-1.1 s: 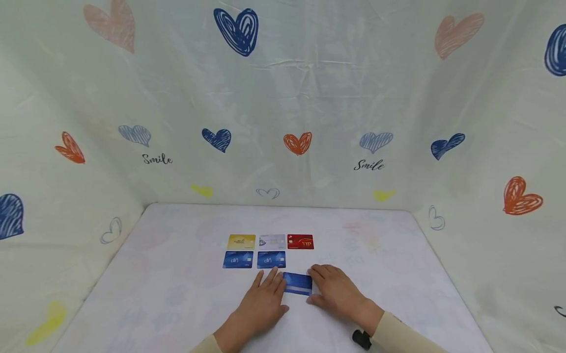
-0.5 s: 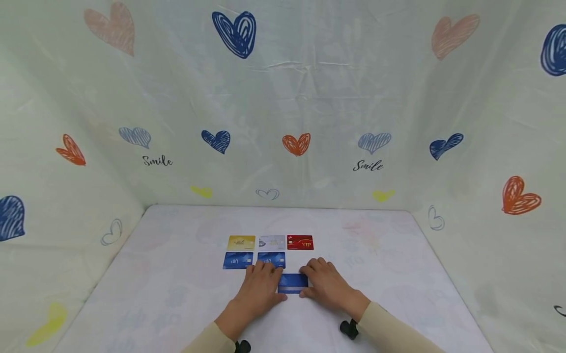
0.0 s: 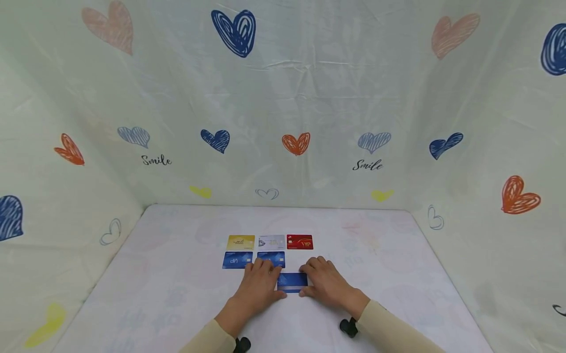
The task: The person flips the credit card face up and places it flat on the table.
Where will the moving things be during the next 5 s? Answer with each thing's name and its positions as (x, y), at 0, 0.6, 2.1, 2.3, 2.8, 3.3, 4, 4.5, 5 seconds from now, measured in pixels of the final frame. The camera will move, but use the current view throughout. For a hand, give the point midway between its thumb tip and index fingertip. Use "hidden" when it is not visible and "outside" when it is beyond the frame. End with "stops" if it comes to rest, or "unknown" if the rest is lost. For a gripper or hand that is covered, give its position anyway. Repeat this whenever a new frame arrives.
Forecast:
blue credit card: (293, 282) (292, 283) (294, 280) (296, 277) (294, 270) (296, 266) (296, 270) (302, 270) (308, 272)
left hand: (281, 285) (281, 286) (285, 284) (289, 279) (292, 274) (293, 272) (286, 273) (290, 272) (294, 275)
right hand: (297, 286) (297, 286) (299, 285) (298, 283) (292, 277) (292, 277) (299, 272) (308, 273) (313, 275)

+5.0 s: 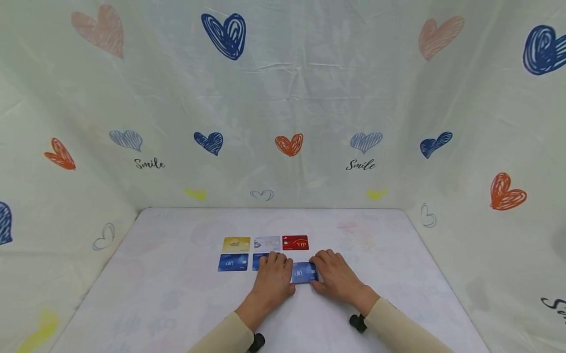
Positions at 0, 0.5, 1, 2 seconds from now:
left hand: (290, 275) (292, 283) (300, 292) unknown

